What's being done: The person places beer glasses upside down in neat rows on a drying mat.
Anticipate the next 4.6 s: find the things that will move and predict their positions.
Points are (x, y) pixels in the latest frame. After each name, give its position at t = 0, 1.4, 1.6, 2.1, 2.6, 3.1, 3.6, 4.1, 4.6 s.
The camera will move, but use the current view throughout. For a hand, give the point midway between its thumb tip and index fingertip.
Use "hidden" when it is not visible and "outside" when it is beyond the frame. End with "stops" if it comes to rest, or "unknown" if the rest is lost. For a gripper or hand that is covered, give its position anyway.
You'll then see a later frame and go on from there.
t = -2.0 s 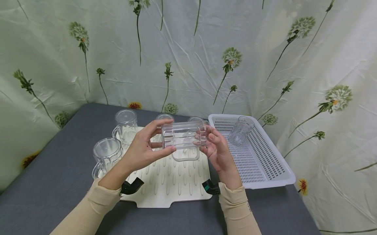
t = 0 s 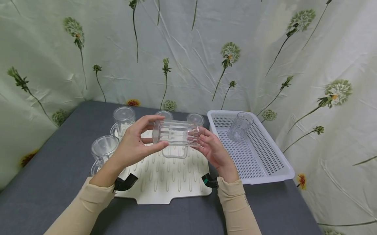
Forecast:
clear beer glass with handle: (175, 134) (168, 139) (167, 139) (164, 141) (162, 141) (160, 143) (159, 144) (157, 145) (154, 147)
left hand: (164, 132) (158, 137) (157, 137) (157, 138) (156, 139) (155, 140) (154, 141) stops
right hand: (193, 132) (195, 132) (195, 131) (199, 127) (205, 123) (213, 119) (218, 116) (223, 116) (229, 115)

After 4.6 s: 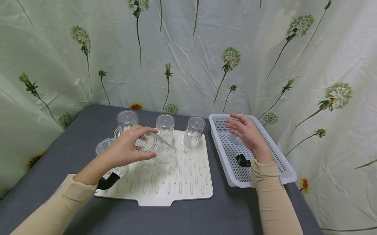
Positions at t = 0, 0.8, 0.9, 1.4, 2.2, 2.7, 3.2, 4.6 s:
right hand: (230, 117) (239, 117) (240, 116) (246, 117) (249, 118) (248, 120) (248, 121) (245, 122)

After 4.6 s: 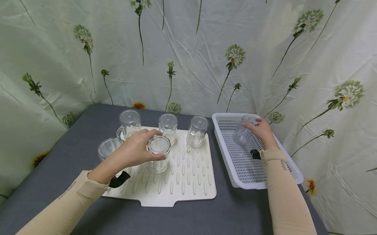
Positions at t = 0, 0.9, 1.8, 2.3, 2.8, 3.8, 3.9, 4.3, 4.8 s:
clear beer glass with handle: (245, 130) (244, 131) (245, 129) (244, 128) (241, 128) (235, 130) (233, 130) (228, 132) (217, 133)
left hand: (162, 147) (161, 145) (168, 138) (174, 137) (177, 135) (186, 136) (186, 137) (188, 136) (191, 136)
right hand: (250, 122) (251, 123) (254, 122) (256, 120) (256, 120) (251, 123) (250, 123) (245, 123) (234, 125)

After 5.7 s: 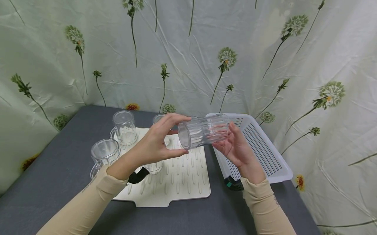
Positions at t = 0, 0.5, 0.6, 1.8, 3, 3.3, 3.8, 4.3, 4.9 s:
clear beer glass with handle: (204, 131) (202, 132) (201, 132) (197, 135) (195, 137) (194, 139) (192, 141) (191, 144) (187, 144)
right hand: (220, 122) (216, 124) (216, 124) (211, 132) (219, 137) (222, 136) (226, 135) (230, 135) (232, 134)

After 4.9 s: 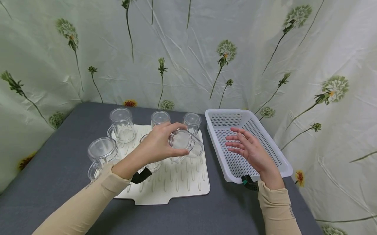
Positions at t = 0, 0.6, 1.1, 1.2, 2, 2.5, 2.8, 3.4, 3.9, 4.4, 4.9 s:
clear beer glass with handle: (186, 143) (187, 146) (187, 149) stops

